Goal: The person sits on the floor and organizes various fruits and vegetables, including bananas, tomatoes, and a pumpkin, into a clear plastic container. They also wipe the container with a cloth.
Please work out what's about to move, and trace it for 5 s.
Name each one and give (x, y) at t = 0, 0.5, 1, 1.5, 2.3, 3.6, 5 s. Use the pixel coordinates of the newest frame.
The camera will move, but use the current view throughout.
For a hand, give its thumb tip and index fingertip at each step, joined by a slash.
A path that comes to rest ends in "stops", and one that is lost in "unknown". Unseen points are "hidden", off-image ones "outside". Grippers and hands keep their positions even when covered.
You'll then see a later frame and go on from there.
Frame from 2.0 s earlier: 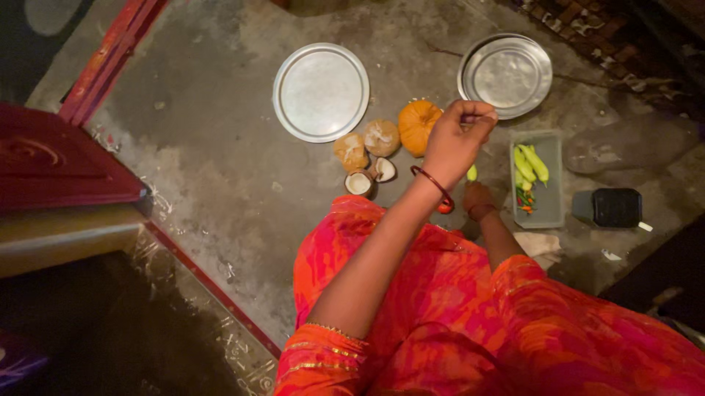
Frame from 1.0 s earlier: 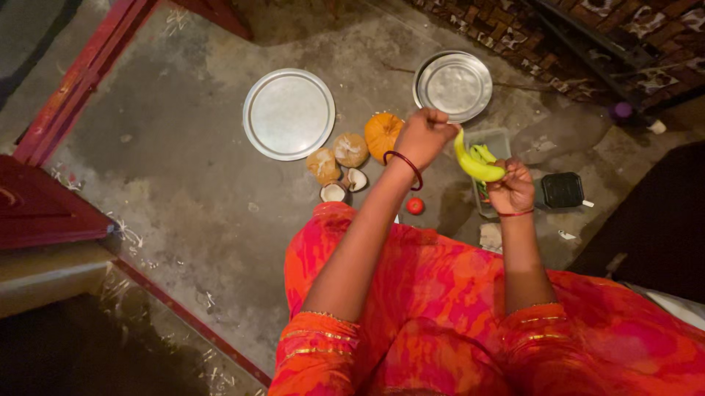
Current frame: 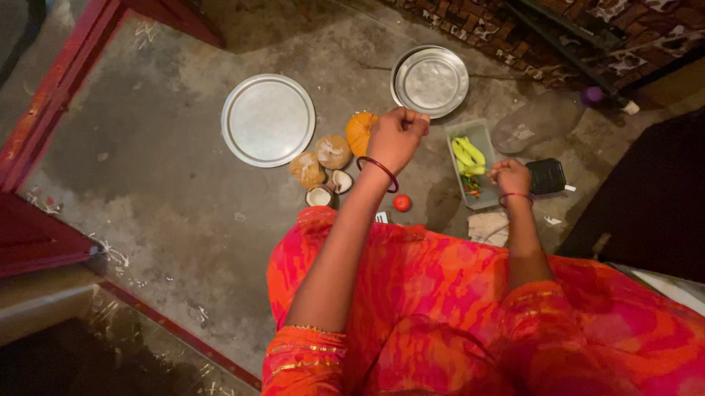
small thin yellowish stick: hidden hidden (397, 124) (382, 123) (391, 124) (411, 121) (392, 120)
left hand: (426, 116)/(423, 125) (424, 118)/(417, 125) (415, 115)/(408, 114) (401, 119)/(391, 113) (407, 118)/(399, 113) (430, 116)/(423, 111) (412, 115)/(406, 109)
right hand: (494, 170)/(493, 164) (469, 151)/(467, 148) (441, 156)/(443, 150) (384, 145)/(374, 142) (424, 145)/(414, 144) (476, 164)/(482, 156) (418, 202)/(433, 187)

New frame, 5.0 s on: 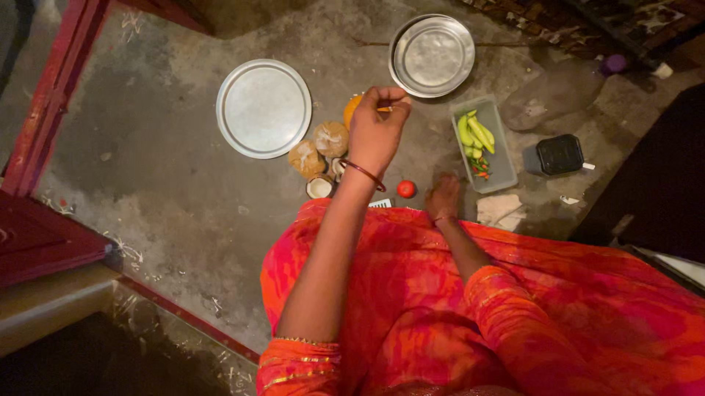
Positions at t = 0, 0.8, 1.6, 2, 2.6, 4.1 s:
red tomato: (407, 189) (406, 186) (462, 180) (512, 180) (514, 219) (493, 260)
beige cloth: (500, 211) (500, 211) (500, 211) (500, 211) (500, 216) (508, 300)
small thin yellowish stick: (384, 109) (327, 122) (365, 114) (368, 114) (381, 113) hidden
left hand: (406, 103)/(400, 95) (346, 113)/(340, 108) (387, 106)/(380, 101) (392, 104)/(386, 98) (403, 104)/(398, 101) (468, 158)/(498, 144)
right hand: (426, 187)/(442, 171) (408, 184)/(410, 175) (471, 178)/(467, 167) (513, 173)/(520, 163) (508, 196)/(513, 197) (517, 237)/(582, 150)

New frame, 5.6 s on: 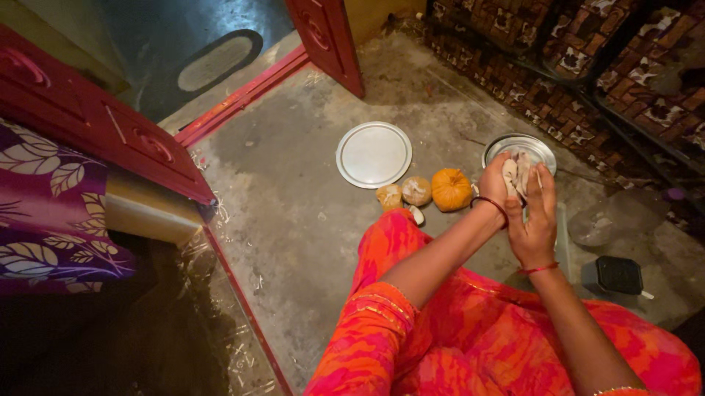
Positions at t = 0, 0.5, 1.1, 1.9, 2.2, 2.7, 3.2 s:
red tomato: hidden (541, 176) (520, 161) (531, 169) hidden hidden hidden
beige cloth: (517, 176) (539, 181) (524, 173) (534, 179) (542, 184) (535, 183) (551, 189)
left hand: (506, 152)/(516, 156) (526, 154)/(543, 166) (501, 143)/(518, 153) (514, 146)/(533, 163) (522, 152)/(540, 172) (516, 149)/(532, 162) (545, 164)/(538, 168)
right hand: (511, 199)/(531, 168) (540, 184)/(555, 175) (513, 189)/(540, 182) (526, 190)/(551, 180) (523, 200)/(556, 181) (533, 197)/(549, 194) (519, 204)/(566, 162)

